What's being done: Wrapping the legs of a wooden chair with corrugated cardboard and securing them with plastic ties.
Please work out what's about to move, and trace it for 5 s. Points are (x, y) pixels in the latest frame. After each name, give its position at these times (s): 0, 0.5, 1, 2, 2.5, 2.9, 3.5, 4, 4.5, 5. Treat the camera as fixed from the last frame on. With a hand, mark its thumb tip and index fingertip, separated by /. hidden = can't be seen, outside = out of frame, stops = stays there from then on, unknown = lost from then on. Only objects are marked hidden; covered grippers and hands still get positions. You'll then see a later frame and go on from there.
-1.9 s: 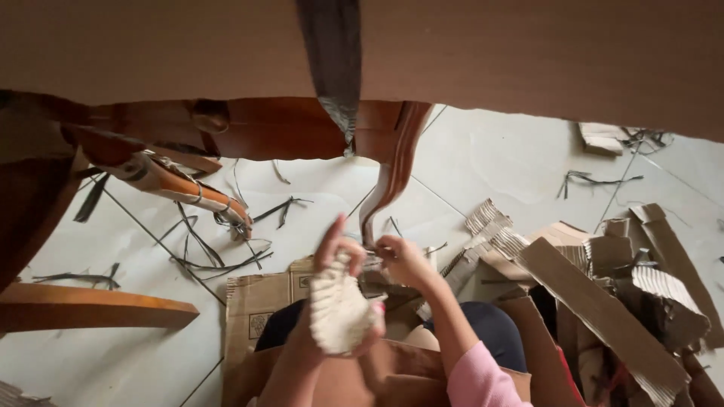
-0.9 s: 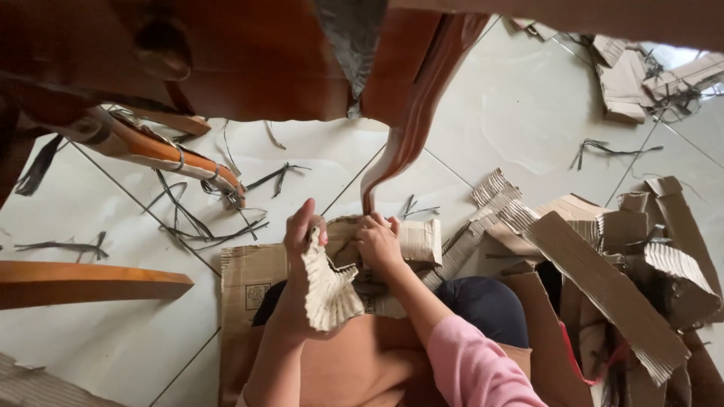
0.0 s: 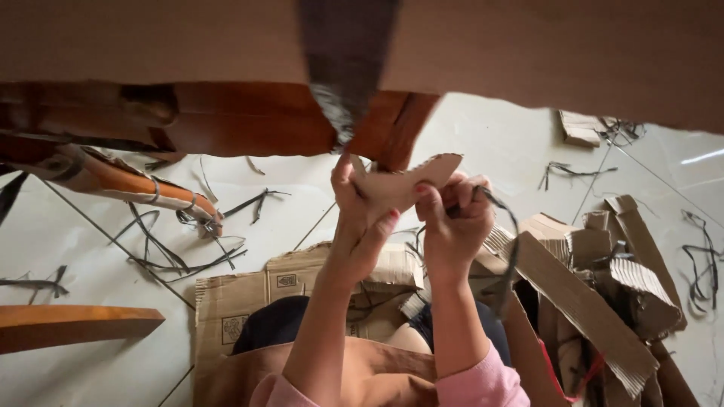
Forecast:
large corrugated cardboard piece: (402, 187) (385, 181) (384, 185) (380, 186) (382, 178) (383, 176) (379, 182) (371, 184) (358, 192) (358, 192)
black plastic tie: (503, 211) (510, 187) (487, 161) hidden hidden (318, 200) (318, 221) (407, 201) (406, 203) (396, 208)
left hand: (389, 215)/(352, 160) (383, 190)/(357, 196) (374, 179)/(362, 174) (359, 172)/(384, 166) (368, 164)/(369, 154) (346, 169)/(353, 167) (383, 210)/(373, 210) (384, 199)/(395, 197) (389, 197)/(398, 195) (384, 201)/(401, 196)
right hand: (421, 185)/(455, 211) (418, 168)/(440, 194) (421, 166)/(403, 165) (416, 171)/(403, 179) (382, 192)/(394, 184) (370, 174)/(383, 172) (396, 185)/(406, 159) (414, 213)/(411, 199) (404, 252)/(393, 262) (405, 211)/(407, 205)

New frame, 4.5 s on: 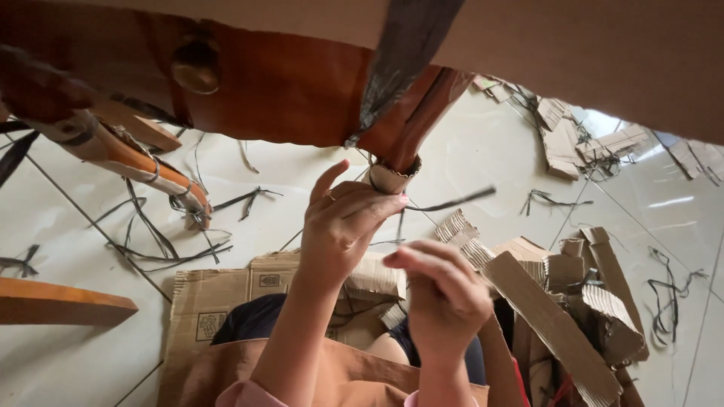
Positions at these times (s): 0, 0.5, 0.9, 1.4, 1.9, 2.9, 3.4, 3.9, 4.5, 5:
black plastic tie: (409, 207) (400, 211) (385, 195) (381, 191) (385, 200) (387, 199) (386, 190) (395, 192) (403, 208) (386, 198)
left hand: (394, 201)/(403, 199) (390, 203)/(406, 199) (391, 189)/(397, 174) (366, 217)/(362, 209) (379, 205)/(378, 203) (304, 199)/(309, 200) (288, 198)/(295, 194) (395, 203)/(390, 195) (394, 192)/(402, 197) (393, 203)/(386, 189)
right hand: (405, 252)/(395, 259) (407, 215)/(410, 209) (409, 202)/(391, 205) (407, 204)/(396, 213) (406, 202)/(397, 207) (415, 219)/(420, 239) (406, 187)/(414, 208) (406, 185)/(412, 213) stops

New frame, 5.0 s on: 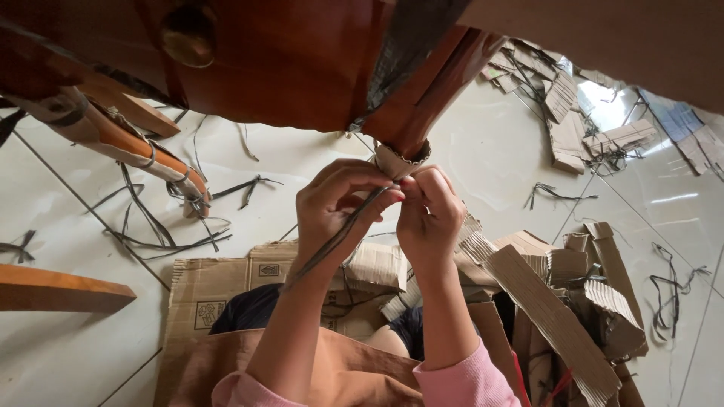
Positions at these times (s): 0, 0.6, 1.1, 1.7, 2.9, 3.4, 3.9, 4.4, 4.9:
black plastic tie: (387, 188) (409, 189) (418, 193) (393, 184) (399, 191) (395, 186) stops
left hand: (395, 193)/(387, 178) (394, 189)/(394, 182) (401, 194)/(406, 183) (394, 191)/(391, 195) (392, 207)/(378, 178) (364, 189)/(367, 183) (353, 180)/(352, 168) (327, 311)/(328, 300) (337, 339)/(335, 339)
right hand: (409, 174)/(410, 202) (426, 182)/(425, 200) (383, 222)/(385, 227) (410, 196)/(410, 189) (409, 201)/(398, 194) (409, 196)/(415, 192) (428, 190)/(431, 181) (368, 306)/(362, 300) (339, 274)/(349, 273)

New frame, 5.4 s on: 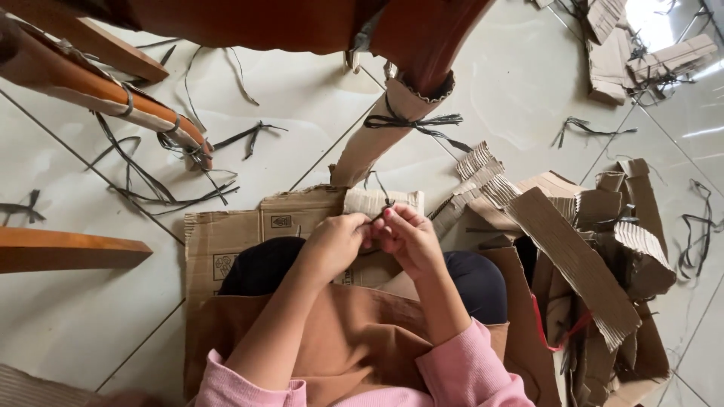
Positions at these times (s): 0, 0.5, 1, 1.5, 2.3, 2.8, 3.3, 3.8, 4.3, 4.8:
large corrugated cardboard piece: (379, 131) (379, 131) (379, 131) (379, 131) (379, 131) (385, 113) stops
black plastic tie: (382, 206) (384, 220) (382, 225) (415, 155) (344, 92) (318, 117) (318, 139) (361, 142) (374, 164) (380, 168)
left hand: (368, 230)/(370, 230) (370, 214)/(366, 225) (378, 223)/(376, 230) (359, 173)/(351, 161) (356, 129)/(353, 129) (361, 124)/(347, 97) (349, 129)/(357, 121) (349, 143)/(361, 146) (381, 148)/(375, 151) (389, 153)/(379, 153)
right hand: (385, 212)/(384, 211) (395, 230)/(391, 224) (387, 227)/(388, 217) (419, 165)/(422, 162) (395, 143)/(382, 149) (360, 136)/(358, 121) (361, 139)/(350, 130) (372, 156)/(354, 130) (395, 160)/(390, 139) (375, 197)/(366, 190)

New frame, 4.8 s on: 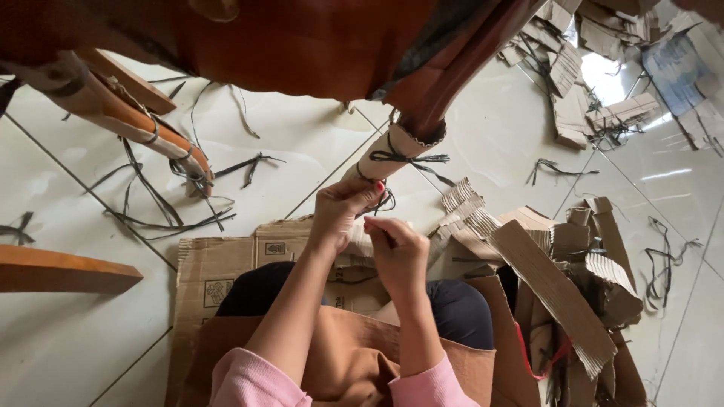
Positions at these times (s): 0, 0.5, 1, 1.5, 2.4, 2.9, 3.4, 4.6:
black plastic tie: (379, 197) (378, 191) (377, 188) (372, 186) (374, 181) (372, 189) (369, 189) (372, 174)
left hand: (387, 184)/(377, 183) (388, 193)/(380, 181) (386, 202)/(377, 180) (379, 196)/(375, 183) (368, 185)/(378, 179) (364, 196)/(366, 189) (330, 190)/(339, 188) (340, 164)/(347, 180)
right hand: (374, 224)/(366, 217) (388, 194)/(397, 178) (383, 189)/(377, 185) (382, 186)/(380, 185) (384, 193)/(386, 190) (380, 201)/(385, 187) (383, 213)/(372, 216) (397, 190)/(395, 205)

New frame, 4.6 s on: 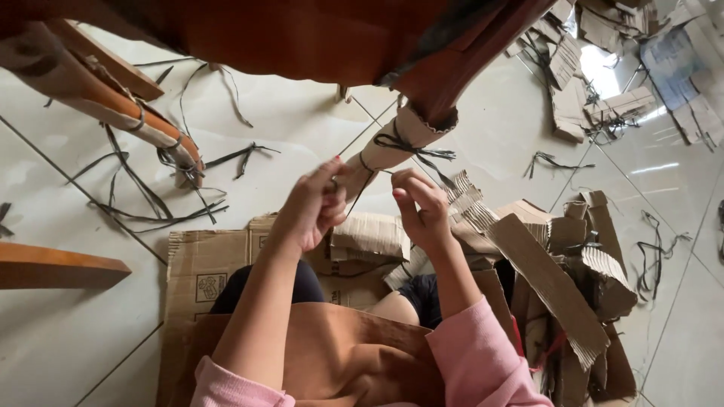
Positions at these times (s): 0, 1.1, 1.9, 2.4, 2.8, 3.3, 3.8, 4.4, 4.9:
left hand: (337, 159)/(345, 177) (381, 187)/(378, 176) (374, 187)/(375, 177) (367, 191)/(371, 181) (371, 183)/(372, 171) (371, 187)/(369, 180) (365, 174)/(368, 175) (354, 153)/(358, 156) (339, 194)/(326, 182)
right hand: (397, 187)/(394, 203) (394, 218)/(392, 223) (386, 183)/(382, 182) (378, 183)/(380, 176) (376, 180)/(376, 177) (381, 195)/(383, 204) (390, 201)/(374, 212) (418, 182)/(409, 211) (391, 251)/(391, 259)

